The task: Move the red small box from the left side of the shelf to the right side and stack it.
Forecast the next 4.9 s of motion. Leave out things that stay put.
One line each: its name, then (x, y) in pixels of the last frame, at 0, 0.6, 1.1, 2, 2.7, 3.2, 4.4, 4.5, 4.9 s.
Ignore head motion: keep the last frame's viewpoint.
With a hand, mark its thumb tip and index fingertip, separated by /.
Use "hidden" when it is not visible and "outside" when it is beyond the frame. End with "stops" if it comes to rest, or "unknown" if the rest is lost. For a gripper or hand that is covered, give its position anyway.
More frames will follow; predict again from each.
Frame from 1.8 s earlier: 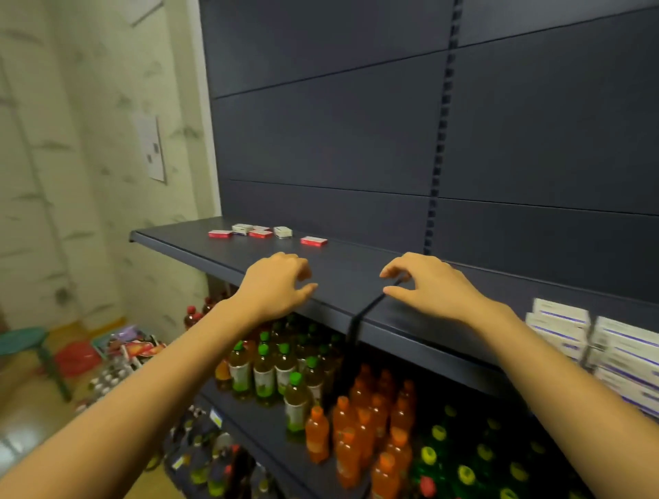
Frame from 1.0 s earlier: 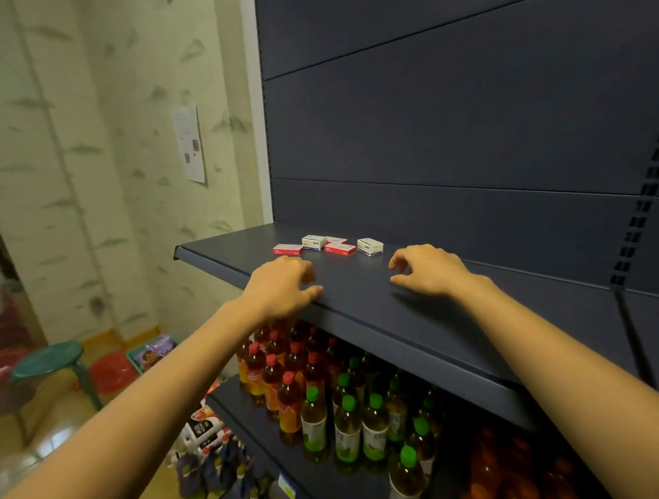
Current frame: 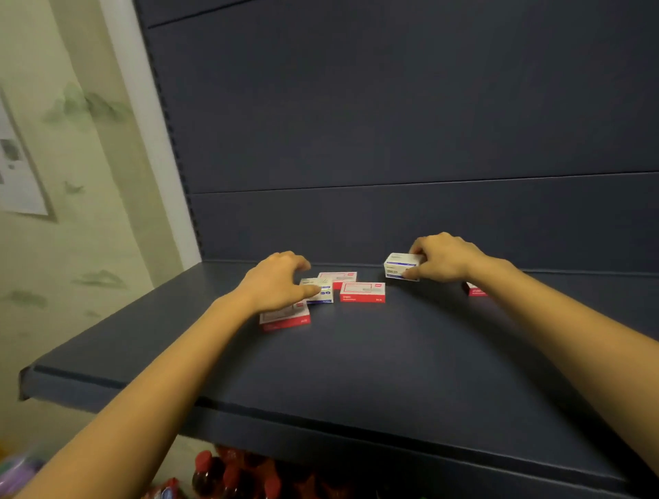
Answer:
white and blue paper clip box: (318, 290) (354, 268) outside hidden outside outside stops
white and blue paper clip box: (403, 266) (465, 278) outside hidden outside outside stops
left hand: (319, 284)/(309, 263) (356, 283)/(353, 258) outside unknown
right hand: (400, 272)/(409, 257) (458, 291)/(471, 268) outside unknown

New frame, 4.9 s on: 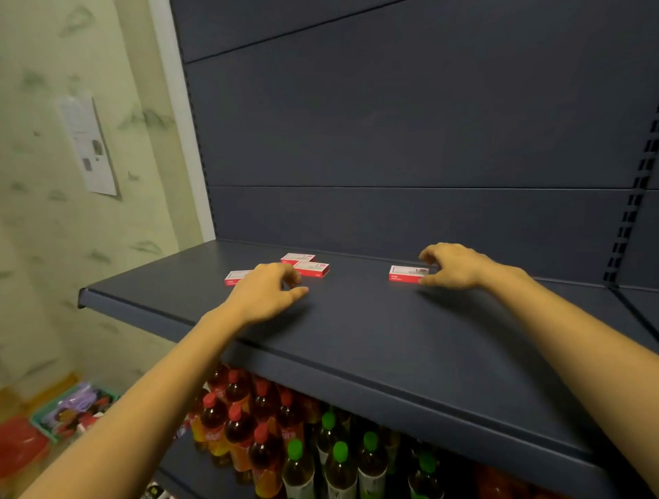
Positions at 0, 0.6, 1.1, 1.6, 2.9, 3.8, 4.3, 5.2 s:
red and white staple box: (409, 274) (406, 269) (385, 280) (519, 322) hidden hidden hidden hidden
red and white staple box: (311, 269) (311, 269) (320, 268) (437, 277) hidden hidden hidden hidden
left hand: (307, 286)/(300, 281) (300, 267)/(302, 252) (310, 272)/(320, 259) (424, 290)/(435, 267) unknown
right hand: (417, 281)/(421, 257) (401, 273)/(415, 262) (379, 284)/(397, 270) (509, 330)/(542, 311) unknown

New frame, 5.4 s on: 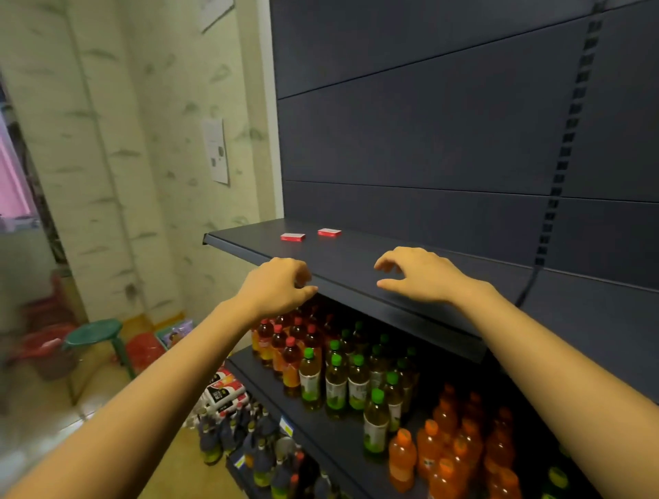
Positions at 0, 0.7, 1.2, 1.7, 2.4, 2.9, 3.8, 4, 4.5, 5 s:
red and white staple box: (292, 237) (292, 237) (290, 237) (290, 218) (353, 220) (461, 261) outside hidden hidden hidden
red and white staple box: (329, 233) (329, 233) (329, 233) (329, 233) (379, 236) (508, 297) hidden hidden hidden hidden
left hand: (320, 283)/(310, 277) (276, 236)/(273, 234) (285, 238)/(287, 225) (285, 221)/(289, 213) (341, 223)/(349, 215) (438, 266)/(451, 251) outside unknown
right hand: (374, 278)/(372, 263) (318, 234)/(320, 229) (325, 225)/(331, 220) (323, 233)/(337, 229) (374, 236)/(393, 230) (502, 303)/(543, 297) unknown

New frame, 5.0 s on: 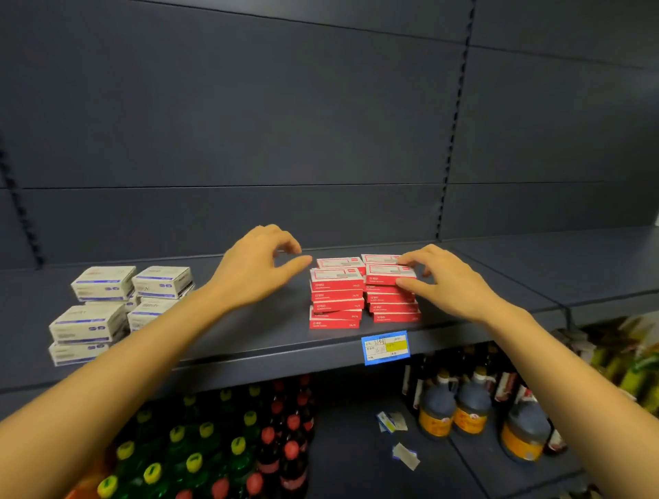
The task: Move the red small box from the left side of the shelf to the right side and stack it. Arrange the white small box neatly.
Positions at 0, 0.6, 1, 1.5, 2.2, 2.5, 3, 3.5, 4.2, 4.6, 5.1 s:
white and blue paper clip box: (104, 282) (104, 282) (104, 282) (115, 262) (151, 272) (153, 270) (124, 259) stops
white and blue paper clip box: (162, 281) (162, 281) (162, 281) (166, 263) (187, 270) (188, 268) (158, 258) stops
white and blue paper clip box: (111, 302) (111, 302) (111, 302) (111, 302) (111, 302) (111, 302) (111, 302) (112, 295) (128, 282) (132, 280) (107, 266)
white and blue paper clip box: (179, 296) (179, 296) (179, 296) (179, 296) (179, 296) (179, 296) (179, 296) (170, 295) (177, 280) (174, 278) (144, 265)
left hand: (310, 256)/(301, 253) (111, 265)/(113, 251) (88, 286)/(97, 254) (101, 267)/(106, 255) (141, 275)/(141, 262) (144, 275)/(144, 259) (88, 292)/(113, 279) (91, 299)/(109, 286) (119, 289)/(122, 274) (124, 284)/(130, 273) (100, 302)/(119, 289)
right hand: (395, 277)/(397, 254) (217, 266)/(211, 249) (142, 287)/(161, 259) (157, 271)/(173, 258) (184, 274)/(192, 258) (183, 271)/(192, 255) (156, 277)/(155, 270) (169, 296)/(163, 280) (187, 283)/(182, 270) (188, 279)/(182, 272) (170, 283)/(165, 279)

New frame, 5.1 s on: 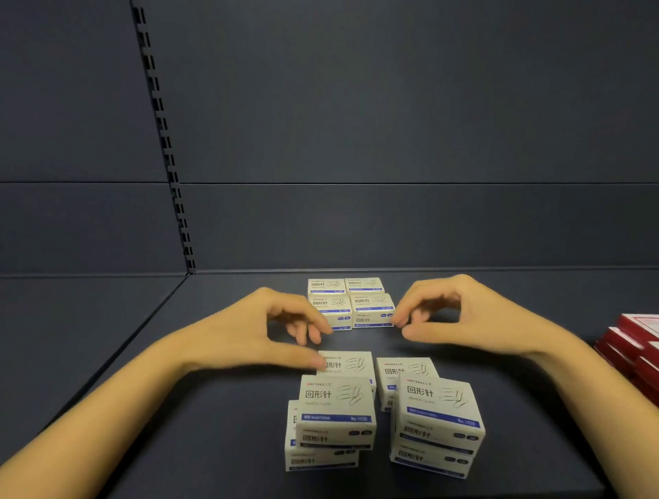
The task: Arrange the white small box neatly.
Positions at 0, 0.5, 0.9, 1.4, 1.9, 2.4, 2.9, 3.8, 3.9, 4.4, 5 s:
white and blue paper clip box: (346, 365) (343, 363) (330, 338) (333, 333) (332, 322) stops
white and blue paper clip box: (404, 371) (402, 373) (397, 347) (381, 332) (379, 325) stops
white and blue paper clip box: (336, 411) (336, 411) (336, 411) (336, 411) (336, 411) (336, 411) (334, 354) (332, 355) (332, 356) (332, 349) (332, 349)
white and blue paper clip box: (440, 413) (440, 413) (440, 413) (440, 413) (440, 413) (437, 410) (424, 364) (386, 353) (385, 353) (385, 347) (385, 347)
white and blue paper clip box: (319, 455) (319, 455) (319, 455) (319, 455) (319, 455) (319, 455) (319, 455) (319, 455) (319, 455) (323, 439) (335, 400)
white and blue paper clip box: (430, 458) (430, 458) (430, 458) (430, 458) (430, 458) (430, 458) (430, 458) (430, 458) (430, 458) (431, 441) (402, 388)
left hand: (327, 363)/(334, 336) (326, 379)/(334, 352) (319, 345)/(320, 326) (323, 342)/(321, 320) (325, 329)/(321, 325) (309, 453)/(327, 389) (323, 373)/(324, 340) (315, 370)/(316, 342) (316, 371)/(314, 337) (307, 477)/(316, 410) (321, 427)/(324, 378)
right hand: (400, 333)/(392, 326) (431, 390)/(401, 357) (414, 357)/(401, 329) (396, 340)/(390, 325) (394, 323)/(393, 318) (461, 439)/(425, 384) (436, 393)/(417, 354) (390, 370)/(391, 339) (391, 369)/(390, 340) (468, 474)/(433, 392) (421, 415)/(417, 376)

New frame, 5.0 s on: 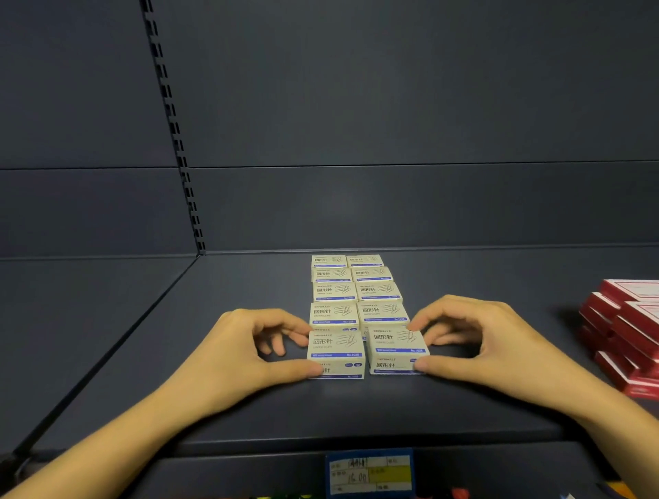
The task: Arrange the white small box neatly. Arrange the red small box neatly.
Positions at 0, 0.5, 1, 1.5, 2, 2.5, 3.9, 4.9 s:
red and white staple box: hidden hidden hidden hidden hidden hidden outside (564, 253)
left hand: (323, 373)/(326, 336) (325, 361)/(304, 329) (321, 250)/(360, 278) (311, 236)/(334, 249) (320, 233)/(334, 258) (328, 239)/(337, 240) outside/(649, 284) (555, 261)/(546, 250)
right hand: (413, 367)/(410, 334) (408, 349)/(397, 302) (387, 250)/(357, 282) (388, 234)/(369, 242) (383, 227)/(363, 242) (384, 232)/(376, 229) outside outside

